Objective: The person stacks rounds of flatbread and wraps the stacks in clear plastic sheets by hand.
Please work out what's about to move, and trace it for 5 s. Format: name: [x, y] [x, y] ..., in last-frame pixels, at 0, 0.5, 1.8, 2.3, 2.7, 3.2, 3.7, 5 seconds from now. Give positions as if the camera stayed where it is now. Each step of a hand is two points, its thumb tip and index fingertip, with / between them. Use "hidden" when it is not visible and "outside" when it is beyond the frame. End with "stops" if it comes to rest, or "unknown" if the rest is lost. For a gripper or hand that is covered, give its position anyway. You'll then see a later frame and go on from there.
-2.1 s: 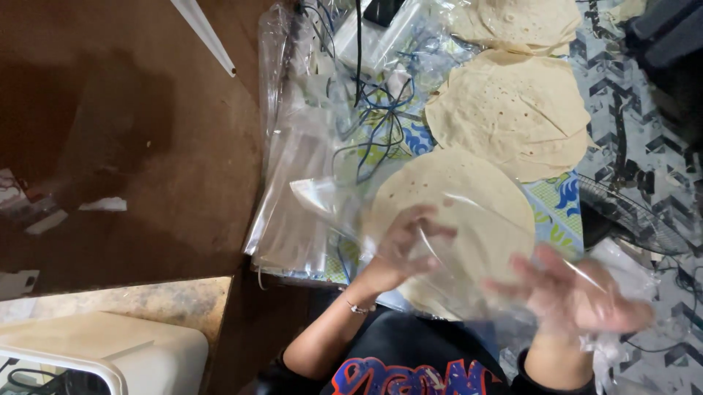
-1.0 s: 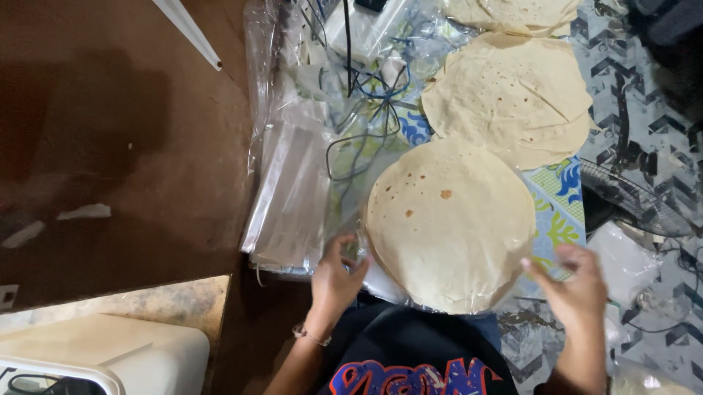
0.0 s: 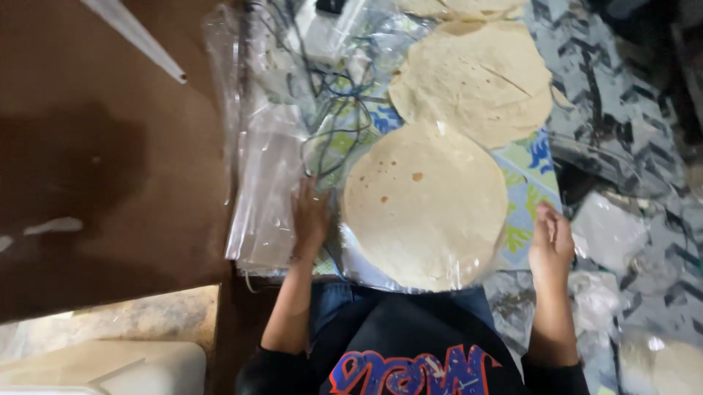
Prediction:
round speckled flatbread: [472, 86] [472, 86] [467, 70] [481, 9] [486, 80] [500, 264] [431, 148] [416, 205]
left hand: [329, 201]/[328, 189] [304, 208]/[306, 199] [306, 227]/[311, 219] [299, 223]/[305, 216] [398, 236]/[371, 177] [438, 290]/[444, 252] [388, 203]/[406, 190] [362, 193]/[357, 179]
right hand: [538, 216]/[538, 210] [507, 174]/[517, 160] [473, 135]/[470, 106] [549, 5]/[548, 13] unknown

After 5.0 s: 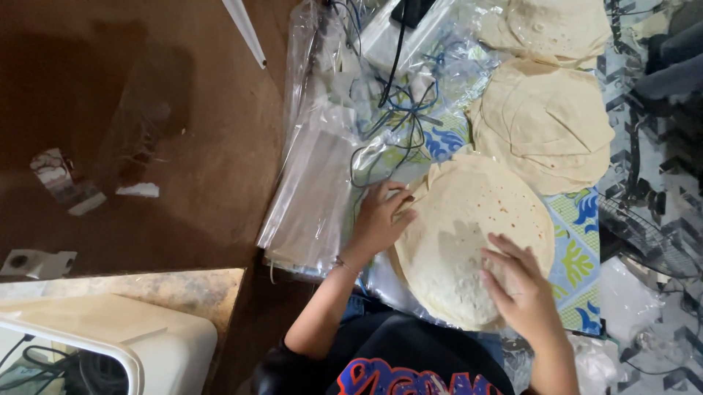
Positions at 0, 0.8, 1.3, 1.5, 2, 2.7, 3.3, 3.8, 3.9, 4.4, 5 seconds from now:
clear plastic sheet: hidden [308, 191] [318, 155] [367, 184] [429, 246] [446, 253] [463, 247] [522, 247] [541, 255] [494, 242] [462, 241]
clear plastic sheet: hidden hidden [318, 155] [367, 184] [427, 246] [439, 252] [377, 231] [261, 176] [284, 174] [276, 170] [276, 170]
left hand: [410, 212]/[408, 197] [349, 198]/[339, 171] [296, 163]/[294, 152] [341, 186]/[344, 168] [394, 219]/[399, 218] [387, 253]/[390, 241] [353, 236]/[365, 231] [247, 219]/[253, 210] [283, 216]/[284, 194] [423, 252]/[421, 231] [389, 256]/[389, 255]
right hand: [485, 276]/[487, 254] [472, 280]/[474, 254] [473, 276]/[476, 250] [457, 270]/[466, 233] [486, 253]/[495, 221] [484, 275]/[520, 247] [529, 286]/[538, 269] [621, 287]/[608, 286] [624, 280]/[603, 282] [603, 251]/[575, 254] [523, 265]/[541, 236]

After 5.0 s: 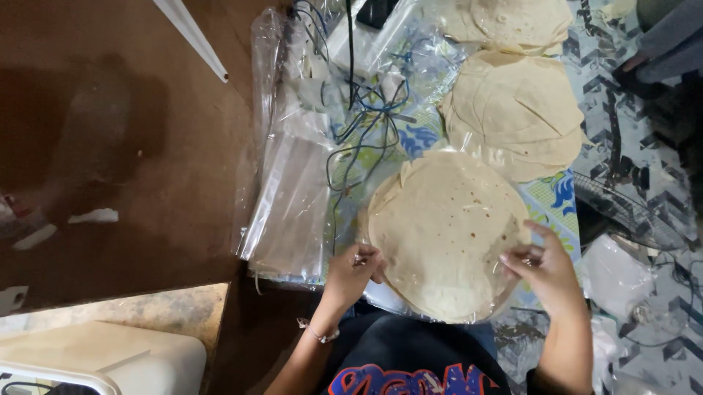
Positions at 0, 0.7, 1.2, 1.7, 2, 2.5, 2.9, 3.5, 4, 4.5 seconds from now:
round creased flatbread: [516, 112] [516, 112] [516, 112] [516, 112] [516, 112] [523, 107] [525, 106] [537, 83] [594, 168] [489, 268]
left hand: [377, 257]/[377, 256] [370, 288]/[364, 278] [441, 229]/[428, 191] [441, 230]/[425, 189] [445, 230]/[419, 183] [443, 228]/[423, 186] [444, 229]/[425, 189] [441, 228]/[424, 189] [472, 242]/[450, 190] [458, 256]/[467, 263]
right hand: [509, 255]/[526, 225] [528, 290]/[556, 260] [467, 211]/[489, 185] [512, 156]/[539, 130] [529, 126]/[561, 111] [544, 113]/[559, 107] [546, 113]/[552, 114] [572, 84]/[572, 95] outside/[694, 142] [490, 267]/[495, 237]

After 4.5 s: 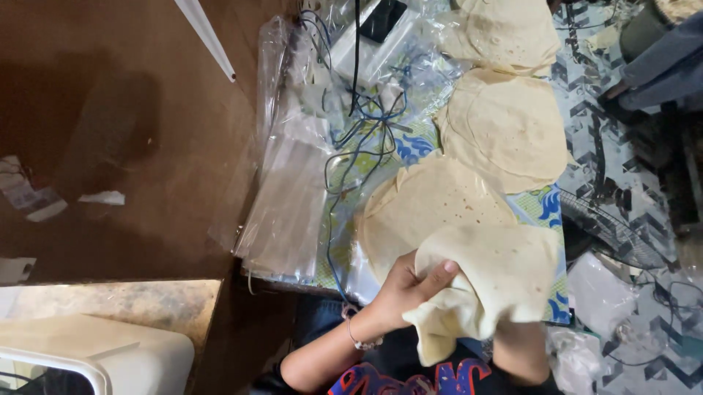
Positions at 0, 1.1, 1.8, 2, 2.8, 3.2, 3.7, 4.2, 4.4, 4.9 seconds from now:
clear plastic sheet: [248, 192] [248, 192] [248, 192] [248, 192] [288, 209] [456, 236] [477, 249] [445, 241] [454, 240] [444, 246]
round creased flatbread: [483, 280] [437, 238] [448, 238] stops
left hand: [453, 268]/[461, 275] [386, 232]/[362, 202] [390, 266]/[372, 230] [390, 272]/[373, 229] [295, 213]/[297, 198] [444, 288]/[430, 237] [409, 254]/[406, 236] [382, 242]/[357, 210] [378, 228]/[370, 211] [374, 230]/[373, 210]
right hand: [482, 280]/[487, 252] [498, 247]/[517, 231] [500, 253]/[528, 235] [504, 252]/[531, 238] [504, 258]/[522, 235] [495, 265]/[478, 242] [542, 259]/[542, 233] [516, 261]/[511, 254] [525, 248]/[515, 244] [515, 251]/[524, 239]

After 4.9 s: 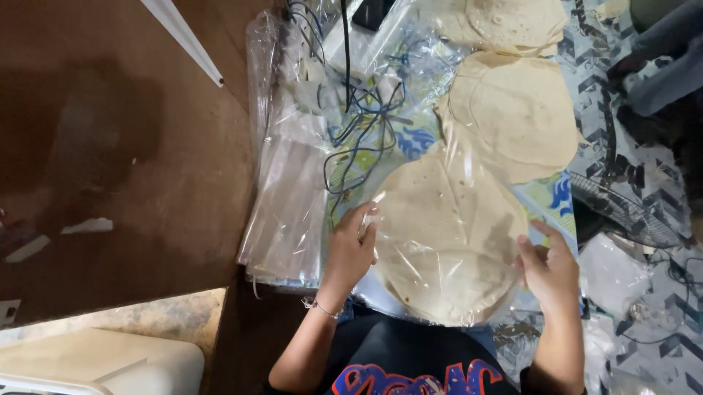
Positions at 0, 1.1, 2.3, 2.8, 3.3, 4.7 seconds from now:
round flatbread with brown spots: [515, 115] [515, 115] [551, 108] [556, 178] [567, 337] [448, 239]
left hand: [376, 224]/[374, 202] [443, 239]/[424, 197] [334, 243]/[333, 229] [328, 224]/[327, 213] [458, 317]/[467, 296] [306, 226]/[290, 212]
right hand: [525, 237]/[535, 224] [464, 207]/[488, 179] [602, 96]/[605, 101] unknown

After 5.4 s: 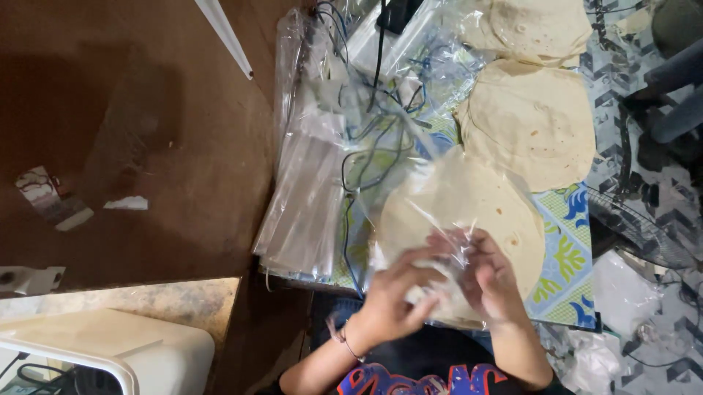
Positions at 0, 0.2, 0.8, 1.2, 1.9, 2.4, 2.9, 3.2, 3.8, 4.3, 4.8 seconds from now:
clear plastic sheet: [439, 208] [487, 257] [461, 243] [457, 244] [455, 242] [459, 248] stops
round pale flatbread: [531, 125] [531, 125] [531, 125] [531, 125] [531, 125] [531, 125] [531, 125] [531, 125] [538, 125] [554, 116] hidden
left hand: [436, 297]/[432, 284] [425, 284]/[420, 247] [406, 237]/[402, 241] [389, 225]/[374, 204] [382, 266]/[355, 229] [395, 288]/[359, 238] [383, 242]/[377, 219] [354, 248]/[353, 236] [361, 248]/[361, 237] [361, 243]/[363, 235] [358, 243]/[360, 235]
right hand: [478, 266]/[463, 239] [497, 280]/[497, 262] [542, 214]/[564, 201] [536, 215]/[562, 205] [530, 270]/[556, 239] [538, 291]/[577, 260] [519, 151]/[530, 135] [492, 150]/[500, 134] [490, 131]/[505, 123] [582, 123]/[582, 123] unknown

